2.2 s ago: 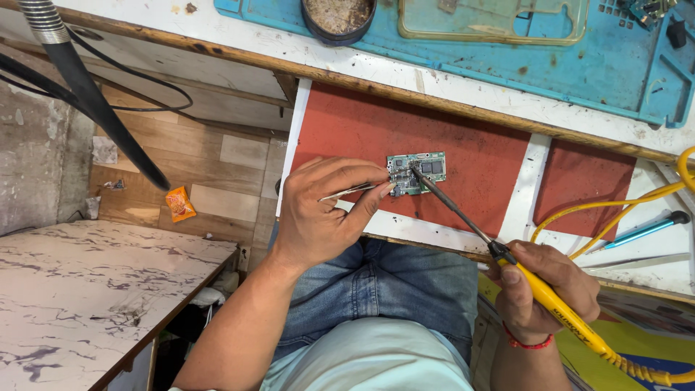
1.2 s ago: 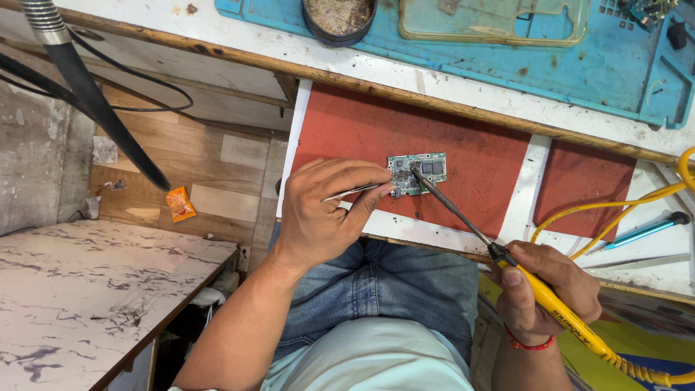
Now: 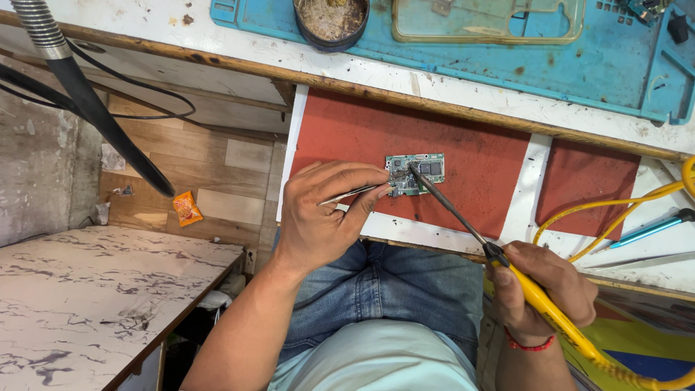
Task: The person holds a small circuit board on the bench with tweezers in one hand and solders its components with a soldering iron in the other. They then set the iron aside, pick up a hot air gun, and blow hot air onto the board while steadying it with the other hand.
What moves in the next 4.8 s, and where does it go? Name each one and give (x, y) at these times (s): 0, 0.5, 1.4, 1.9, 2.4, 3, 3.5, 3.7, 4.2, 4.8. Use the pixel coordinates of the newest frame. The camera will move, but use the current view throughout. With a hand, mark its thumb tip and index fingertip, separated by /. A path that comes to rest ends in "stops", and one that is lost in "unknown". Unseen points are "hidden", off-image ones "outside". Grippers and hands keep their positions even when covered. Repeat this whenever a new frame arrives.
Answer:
yellow soldering iron: (518, 276) (522, 276) (521, 273) (521, 273) (525, 277) (533, 274) outside hidden hidden hidden
metal tweezers: (353, 192) (356, 192) (356, 189) (356, 190) (350, 189) (351, 189) (350, 189) (352, 187) (350, 188) (331, 216)
left hand: (385, 188)/(383, 180) (388, 190)/(384, 178) (387, 187)/(385, 176) (386, 187)/(385, 175) (385, 189)/(381, 176) (385, 189)/(382, 174) (384, 190)/(379, 173) (383, 192)/(381, 173) (384, 190)/(382, 173) (346, 178)/(365, 156)
right hand: (509, 261)/(521, 250) (520, 270)/(526, 255) (516, 264)/(523, 251) (518, 264)/(526, 250) (518, 268)/(525, 254) (528, 273)/(533, 249) outside outside outside (541, 287)/(567, 266)

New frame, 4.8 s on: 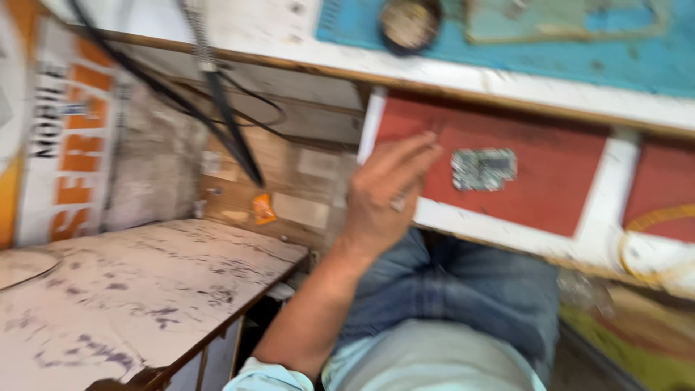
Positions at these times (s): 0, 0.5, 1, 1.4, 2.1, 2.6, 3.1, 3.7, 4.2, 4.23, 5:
metal tweezers: (400, 202) (413, 194) (427, 135) (425, 155) (420, 141) (445, 164) outside (656, 7) stops
black hot air gun with hose: (199, 33) (199, 33) (199, 33) (199, 33) outside outside (361, 170) (428, 190) (400, 187) (401, 187) (391, 167)
left hand: (415, 170)/(434, 148) (417, 175)/(433, 145) (408, 171)/(437, 134) (252, 39)/(203, 6) outside (210, 2)/outside (336, 185)/(315, 150) (408, 295)/(381, 276) (434, 172)/(441, 151) (431, 174)/(438, 157) (411, 168)/(419, 153)

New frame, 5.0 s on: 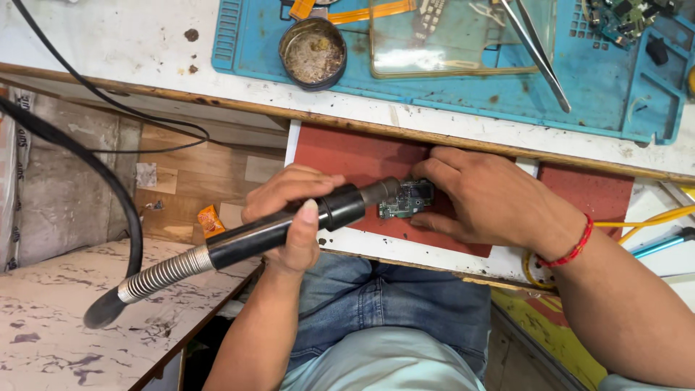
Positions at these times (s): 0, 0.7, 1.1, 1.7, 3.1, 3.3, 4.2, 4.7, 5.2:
black hot air gun with hose: (285, 227) (296, 239) (289, 228) (295, 228) (297, 247) (299, 247) (300, 242) (301, 243) (285, 235)
left hand: (321, 211)/(334, 191) (330, 221)/(339, 197) (326, 214)/(337, 194) (336, 218)/(345, 197) (331, 226)/(340, 206) (335, 229)/(343, 208) (336, 225)/(343, 204) (338, 223)/(344, 201) (328, 219)/(338, 196)
right hand: (419, 224)/(417, 182) (417, 224)/(419, 182) (418, 224)/(418, 180) (418, 224)/(418, 179) (418, 224)/(420, 181) (416, 225)/(417, 179) (420, 226)/(420, 178) (437, 223)/(430, 183) outside

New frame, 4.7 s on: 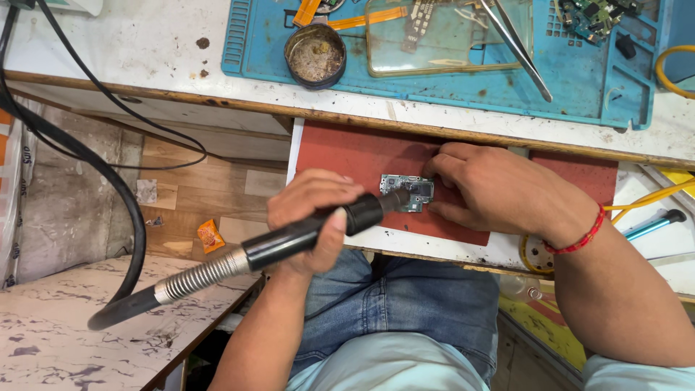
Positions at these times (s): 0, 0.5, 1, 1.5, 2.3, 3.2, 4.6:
black hot air gun with hose: (306, 234) (296, 225) (292, 223) (301, 232) (299, 231) (300, 233) (313, 244)
left hand: (342, 209)/(347, 191) (333, 206)/(341, 187) (334, 204)/(341, 187) (343, 212)/(348, 195) (337, 210)/(343, 194) (340, 215)/(346, 198) (350, 231)/(356, 212)
right hand: (435, 214)/(427, 176) outside (442, 241)/(453, 210) (428, 215)/(433, 177) (431, 215)/(428, 179) stops

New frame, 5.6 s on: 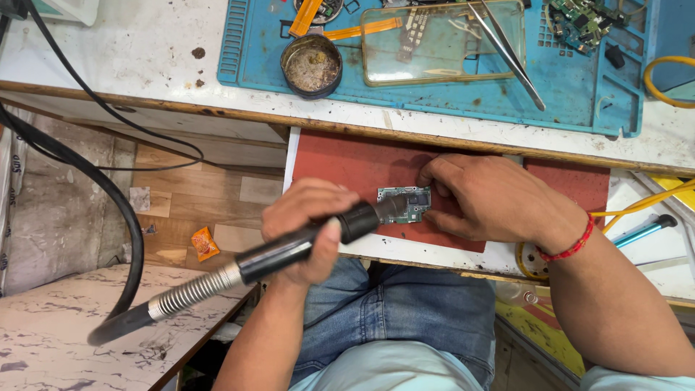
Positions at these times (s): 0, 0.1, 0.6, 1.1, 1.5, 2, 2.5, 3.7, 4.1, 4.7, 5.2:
black hot air gun with hose: (304, 243) (293, 233) (298, 238) (302, 240) (299, 231) (295, 230) (297, 234) (301, 234) (297, 228) (306, 248) (300, 242)
right hand: (426, 223)/(424, 187) (427, 222)/(424, 187) (433, 219)/(432, 184) (429, 219)/(428, 182) (435, 217)/(436, 186) (430, 218)/(431, 184) (431, 219)/(431, 185) (436, 217)/(431, 185) (435, 216)/(428, 183) (433, 216)/(427, 181) (438, 214)/(426, 180)

